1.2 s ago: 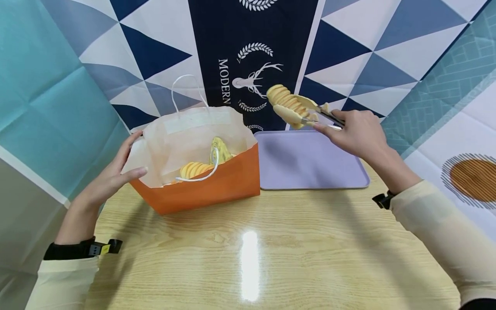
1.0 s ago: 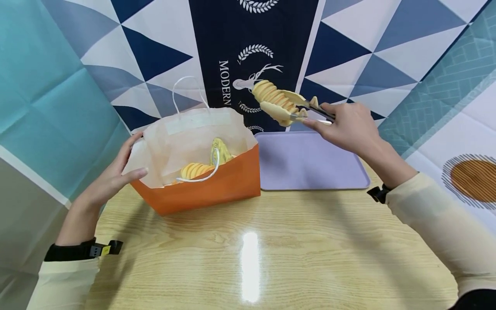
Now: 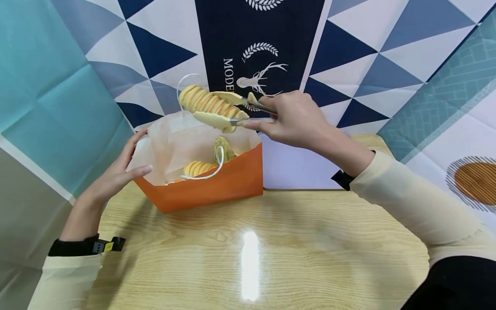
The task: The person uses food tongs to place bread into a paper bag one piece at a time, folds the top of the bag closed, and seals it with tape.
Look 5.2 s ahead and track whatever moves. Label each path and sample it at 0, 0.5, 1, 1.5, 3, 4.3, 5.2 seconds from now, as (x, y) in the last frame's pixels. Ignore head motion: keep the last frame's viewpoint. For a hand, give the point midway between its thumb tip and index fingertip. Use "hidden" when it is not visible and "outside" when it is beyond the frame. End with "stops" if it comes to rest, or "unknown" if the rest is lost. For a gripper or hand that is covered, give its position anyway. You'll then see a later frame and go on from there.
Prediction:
long ridged bread roll: (209, 105) (186, 119) (177, 137) (183, 150) stops
cream and steel food tongs: (240, 114) (215, 123) (197, 129) (209, 120) (383, 125) (388, 168) (390, 175)
left hand: (156, 148) (157, 147) (155, 148) (154, 147) (155, 151) (154, 149) (166, 177)
right hand: (259, 116) (231, 122) (219, 134) (232, 126) (396, 141) (404, 180) (406, 168)

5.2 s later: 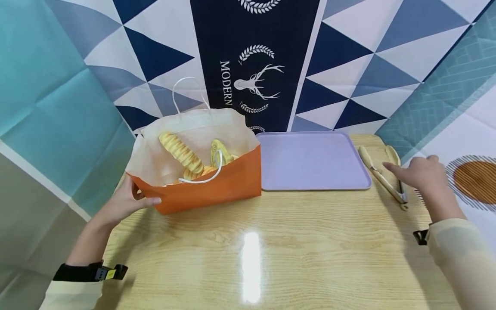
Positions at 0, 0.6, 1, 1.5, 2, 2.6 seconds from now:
long ridged bread roll: (181, 152) (181, 152) (181, 152) (180, 151) (174, 142) (164, 127)
orange paper bag: (199, 165) (199, 165) (198, 166) (197, 164) (187, 155) (178, 145)
left hand: (164, 179) (168, 186) (172, 191) (172, 188) (167, 177) (159, 160)
right hand: (404, 168) (290, 168) (268, 168) (256, 167) (245, 160) (232, 148)

